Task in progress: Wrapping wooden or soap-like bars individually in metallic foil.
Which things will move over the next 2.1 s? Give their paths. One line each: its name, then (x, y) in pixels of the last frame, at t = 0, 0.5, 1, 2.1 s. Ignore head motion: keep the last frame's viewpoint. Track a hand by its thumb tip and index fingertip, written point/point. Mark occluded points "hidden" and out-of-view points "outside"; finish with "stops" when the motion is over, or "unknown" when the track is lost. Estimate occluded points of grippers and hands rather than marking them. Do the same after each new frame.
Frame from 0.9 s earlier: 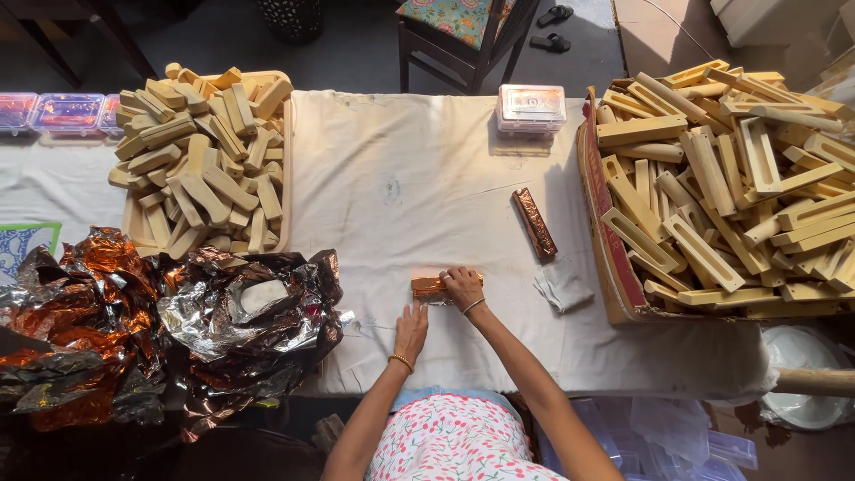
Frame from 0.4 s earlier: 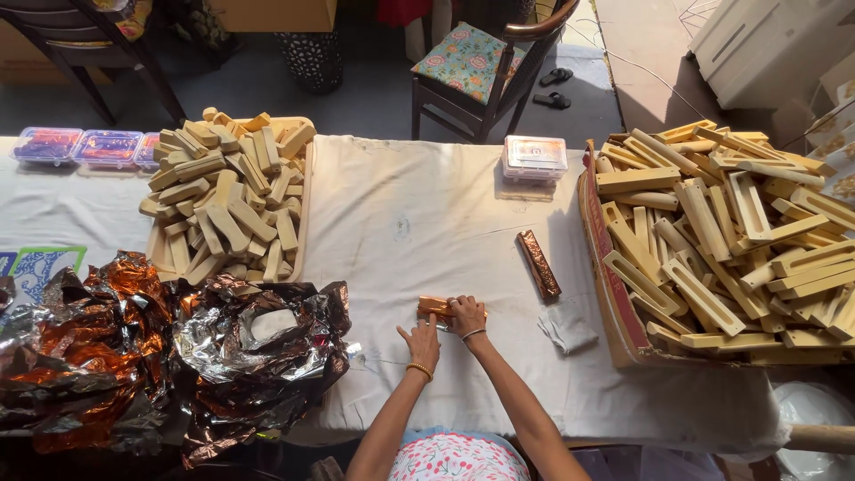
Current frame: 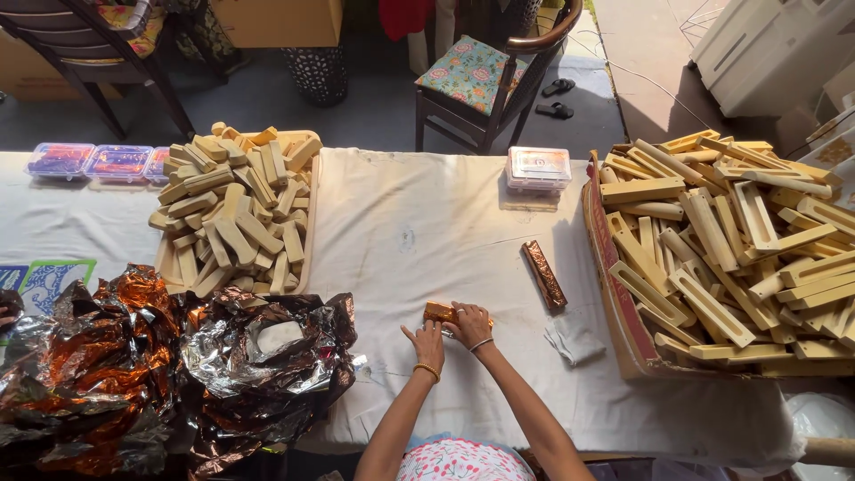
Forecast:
copper foil-wrapped bar: (457, 317) (461, 320) (461, 324) (517, 255)
left hand: (433, 340)/(435, 321) (435, 345)/(436, 331) (451, 371)/(436, 333) (461, 371)/(439, 349)
right hand: (446, 323)/(453, 302) (450, 331)/(453, 310) (454, 336)/(460, 306) (572, 398)/(593, 388)

